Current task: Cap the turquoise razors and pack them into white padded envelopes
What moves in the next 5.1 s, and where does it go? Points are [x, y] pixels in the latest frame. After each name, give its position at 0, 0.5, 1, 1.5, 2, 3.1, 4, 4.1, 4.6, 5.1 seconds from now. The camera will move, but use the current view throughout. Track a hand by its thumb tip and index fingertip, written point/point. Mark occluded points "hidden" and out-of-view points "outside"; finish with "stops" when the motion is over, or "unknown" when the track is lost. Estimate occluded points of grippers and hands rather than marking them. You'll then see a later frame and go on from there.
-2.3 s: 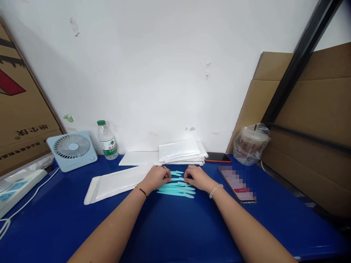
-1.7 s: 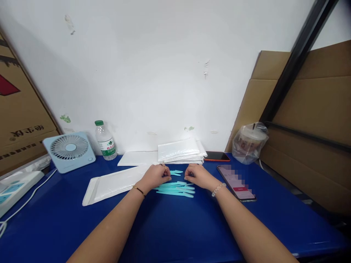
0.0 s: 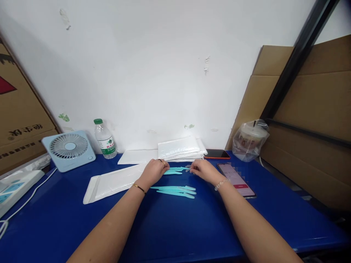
left hand: [169, 168]/[168, 172] [175, 184]/[174, 183] [167, 171]/[166, 174] [174, 191]/[172, 189] [170, 173]/[170, 171] [175, 196]/[174, 193] [170, 169]/[168, 172] [169, 164]/[169, 171] [171, 169]/[168, 176] [177, 186]/[175, 189]
right hand: [192, 171]/[192, 172] [190, 186]/[190, 185] [193, 171]/[193, 172] [182, 190]/[183, 188] [191, 177]/[192, 177] [191, 174]/[192, 176] [193, 162]/[193, 162] [191, 163]/[192, 162] [189, 161]/[188, 163] [193, 171]/[194, 173]

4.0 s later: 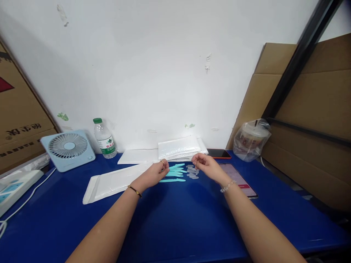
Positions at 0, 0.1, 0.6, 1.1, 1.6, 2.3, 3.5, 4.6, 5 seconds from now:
left hand: [170, 169]/[169, 171] [169, 164]/[170, 171] [172, 169]/[169, 176] [177, 186]/[175, 189] [169, 180]/[168, 181] [174, 181]/[172, 183] [170, 174]/[169, 174] [169, 178]/[167, 180] [169, 177]/[168, 178]
right hand: [193, 162]/[193, 162] [192, 163]/[192, 162] [190, 161]/[189, 163] [194, 171]/[195, 172] [192, 175]/[193, 176] [188, 180]/[187, 180] [187, 174]/[187, 175] [200, 176]/[199, 176] [191, 175]/[190, 175]

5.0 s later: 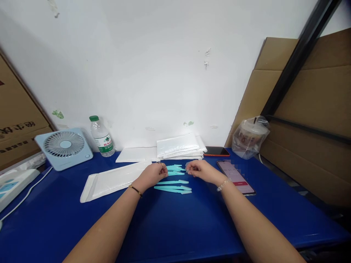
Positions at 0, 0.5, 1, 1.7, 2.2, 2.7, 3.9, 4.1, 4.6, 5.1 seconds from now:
left hand: [167, 175]/[166, 176] [172, 178]/[170, 179] [165, 174]/[165, 174] [166, 171]/[165, 172] [170, 173]/[169, 172] [163, 169]/[163, 171] [163, 165]/[162, 169] [163, 165]/[162, 169] [167, 172]/[165, 175] [164, 171]/[165, 172]
right hand: [189, 172]/[188, 173] [183, 179]/[182, 178] [192, 173]/[191, 172] [188, 171]/[188, 174] [190, 172]/[188, 174] [192, 174]/[191, 174] [192, 157]/[192, 161] [191, 157]/[192, 160] [186, 165]/[186, 169] [193, 169]/[193, 169]

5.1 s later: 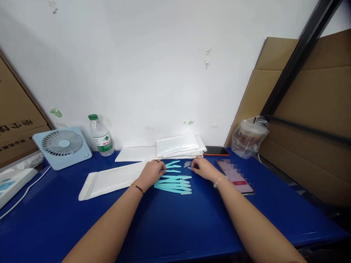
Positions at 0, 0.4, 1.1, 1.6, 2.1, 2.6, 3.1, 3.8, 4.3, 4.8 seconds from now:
left hand: [164, 171]/[164, 171] [165, 169]/[165, 170] [172, 173]/[171, 175] [165, 167]/[164, 170] [166, 162]/[165, 167] [167, 163]/[167, 168] [166, 167]/[166, 163] [165, 166]/[164, 170] [165, 164]/[165, 168] [173, 173]/[172, 168]
right hand: [193, 169]/[192, 169] [189, 170]/[189, 170] [187, 172]/[186, 173] [189, 167]/[188, 168] [189, 160]/[188, 159] [186, 159]/[186, 163] [191, 164]/[188, 162] [188, 163]/[187, 164] [187, 159]/[187, 162] [184, 166]/[183, 168]

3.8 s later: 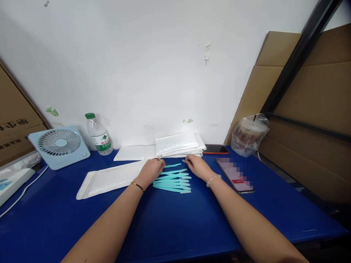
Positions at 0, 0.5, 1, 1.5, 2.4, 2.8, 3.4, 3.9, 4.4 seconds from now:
white padded envelope: [111, 178] [111, 178] [111, 178] [111, 178] [111, 178] [126, 181] [161, 162] [166, 172] [177, 162]
bunch of turquoise razors: [173, 182] [173, 182] [173, 182] [178, 180] [200, 166] [198, 162] [198, 160] [201, 159] [210, 145]
left hand: [164, 165]/[163, 169] [164, 163]/[165, 167] [172, 172]/[171, 167] [173, 186]/[174, 181] [162, 175]/[160, 159] [134, 171]/[129, 169] [138, 149]/[124, 146] [167, 179]/[174, 155] [174, 173]/[175, 156]
right hand: [187, 162]/[186, 163] [186, 157]/[186, 160] [183, 164]/[182, 167] [185, 186]/[181, 178] [191, 160]/[188, 162] [187, 161]/[186, 161] [185, 162]/[194, 165] [190, 162]/[196, 164] [203, 135]/[196, 144]

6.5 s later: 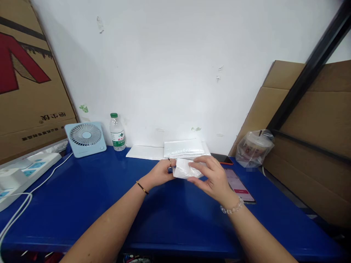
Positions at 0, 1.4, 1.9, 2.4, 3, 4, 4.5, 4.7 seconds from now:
white padded envelope: [185, 169] [189, 144] [189, 144] [184, 142] [173, 137] stops
stack of white padded envelopes: [185, 149] [185, 149] [186, 151] [184, 150] [165, 143] stops
white padded envelope: [145, 152] [147, 152] [146, 150] [143, 146] [169, 152] [188, 139] [160, 140] [163, 160]
bunch of turquoise razors: hidden hidden hidden hidden hidden [193, 174] [184, 174] [183, 176]
left hand: [181, 175]/[183, 172] [140, 149]/[138, 150] [150, 148]/[148, 150] [146, 149]/[142, 151] [167, 155]/[163, 156] [191, 144]/[180, 133] [163, 141]/[155, 126] [150, 172]/[158, 153]

